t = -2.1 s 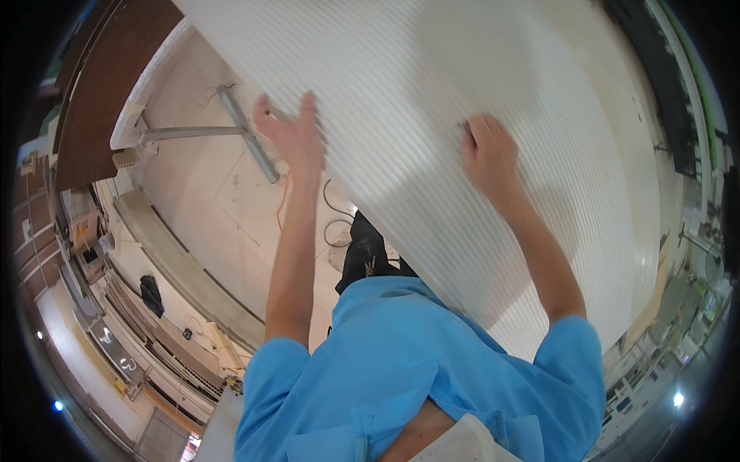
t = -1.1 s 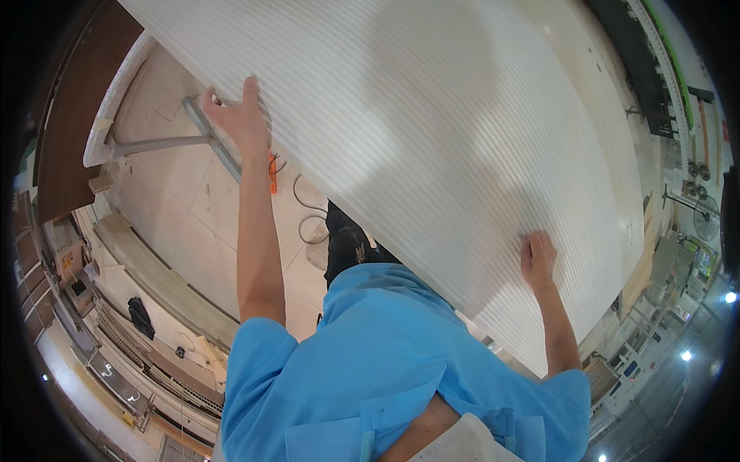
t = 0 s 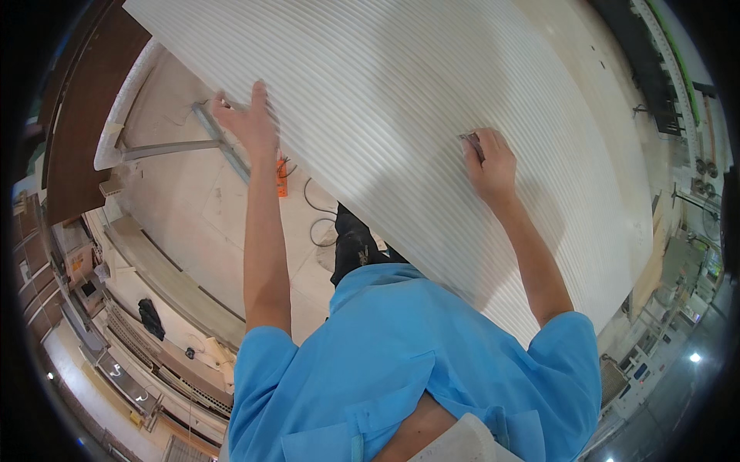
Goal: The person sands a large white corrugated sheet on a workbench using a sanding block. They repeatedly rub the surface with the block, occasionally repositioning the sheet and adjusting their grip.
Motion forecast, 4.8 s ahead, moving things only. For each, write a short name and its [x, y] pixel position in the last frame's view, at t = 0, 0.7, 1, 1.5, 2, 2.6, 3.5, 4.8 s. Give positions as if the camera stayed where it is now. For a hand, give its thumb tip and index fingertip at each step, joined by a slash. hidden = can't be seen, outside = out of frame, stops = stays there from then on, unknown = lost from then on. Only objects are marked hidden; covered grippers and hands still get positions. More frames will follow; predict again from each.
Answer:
small dark sanding block: [475, 146] [322, 6] [335, 6] [540, 246] [355, 32] [496, 167] hidden outside
left hand: [260, 82]/[220, 94] [277, 89]/[235, 101] [278, 89]/[234, 100] [259, 83]/[218, 96] [263, 84]/[221, 96] [258, 82]/[219, 96] [273, 93]/[231, 104] [264, 92]/[224, 106]
right hand: [468, 142]/[473, 139] [322, 8]/[327, 6] [334, 10]/[341, 9] [535, 239]/[538, 237] [365, 43]/[363, 40] [492, 161]/[495, 163] outside outside

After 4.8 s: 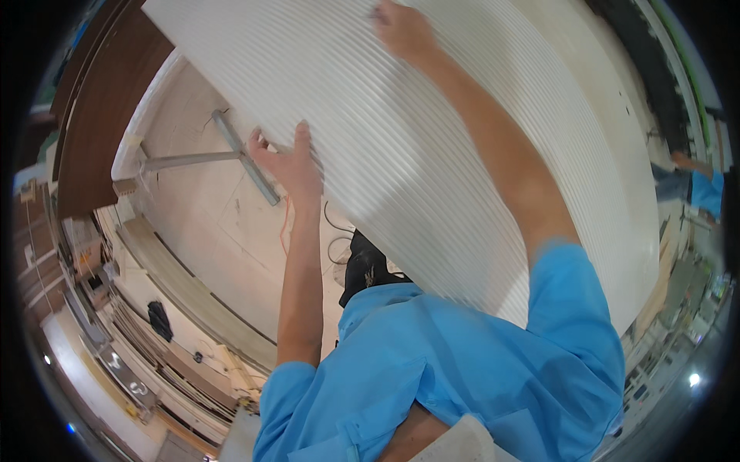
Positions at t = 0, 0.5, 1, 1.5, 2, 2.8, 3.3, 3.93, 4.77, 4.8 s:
small dark sanding block: [377, 15] [496, 136] [527, 195] hidden hidden [480, 128] [518, 182] [551, 242] hidden hidden
left hand: [301, 126]/[256, 134] [296, 118]/[249, 126] [297, 129]/[250, 137] [311, 135]/[261, 144] [294, 121]/[249, 130] [302, 129]/[256, 138] [316, 133]/[270, 141] [300, 122]/[255, 132] [297, 141]/[257, 145] [296, 139]/[256, 145]
right hand: [373, 20]/[374, 17] [497, 143]/[498, 141] [527, 192]/[531, 192] outside [534, 200]/[536, 199] [477, 126]/[481, 126] outside [551, 238]/[554, 241] [389, 69]/[384, 61] [418, 93]/[415, 85]

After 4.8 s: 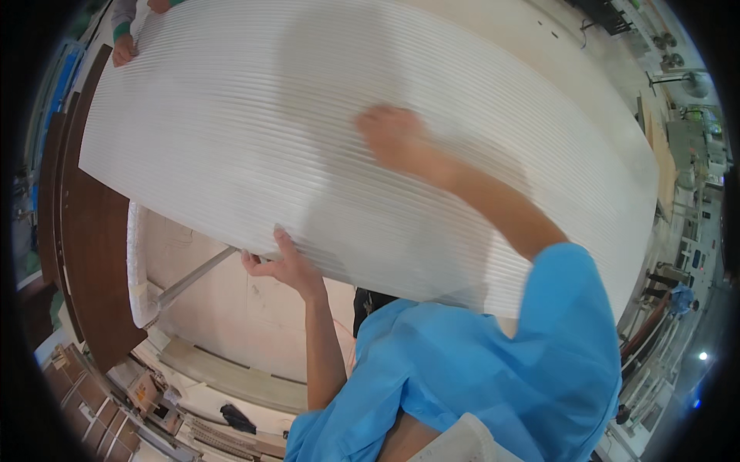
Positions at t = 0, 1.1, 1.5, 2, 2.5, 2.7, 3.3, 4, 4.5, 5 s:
small dark sanding block: hidden [424, 128] hidden hidden hidden hidden [483, 153] [285, 77] [531, 168] [488, 149]
left hand: [276, 228]/[245, 246] [203, 142]/[173, 138] [208, 142]/[180, 140] [198, 142]/[177, 134] [198, 142]/[178, 134] [197, 140]/[177, 131] [202, 141]/[182, 133] [204, 142]/[183, 133] [195, 138]/[175, 131] [203, 142]/[182, 134]
right hand: [356, 129]/[350, 122] [422, 132]/[416, 125] [187, 88]/[185, 82] [486, 171]/[478, 160] [336, 117]/[329, 110] [381, 129]/[371, 123] [480, 153]/[480, 151] [301, 94]/[288, 85] [522, 168]/[524, 163] [482, 146]/[482, 141]

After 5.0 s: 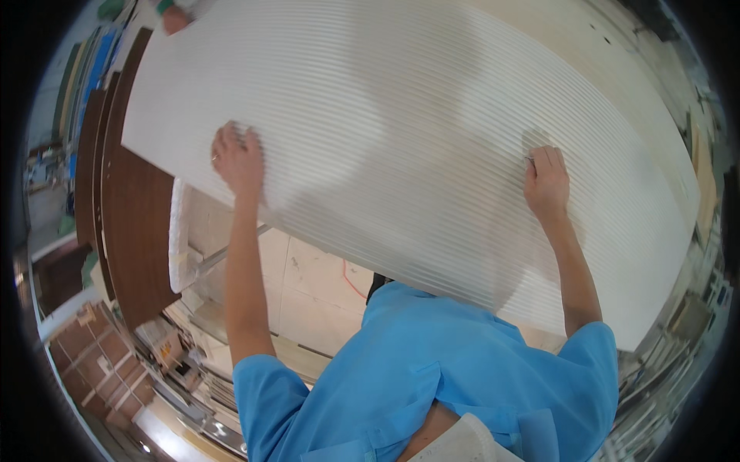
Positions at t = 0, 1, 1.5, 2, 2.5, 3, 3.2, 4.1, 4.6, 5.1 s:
small dark sanding block: [532, 164] [496, 135] [478, 123] [559, 170] [418, 87] [297, 48] [291, 46] [266, 40] [505, 145] [374, 180]
left hand: [250, 132]/[229, 123] [242, 129]/[224, 120] [239, 128]/[221, 120] [243, 129]/[224, 121] [252, 134]/[231, 126] [252, 133]/[231, 125] [250, 134]/[230, 125] [259, 137]/[235, 129] [276, 125]/[250, 115] [354, 223]/[327, 207]
right hand: [526, 160]/[526, 155] [522, 159]/[519, 149] [494, 149]/[490, 138] [555, 172]/[557, 167] [419, 87]/[418, 86] [311, 67]/[306, 58] [475, 120]/[471, 109] [277, 49]/[274, 45] [491, 141]/[492, 132] [360, 179]/[362, 168]

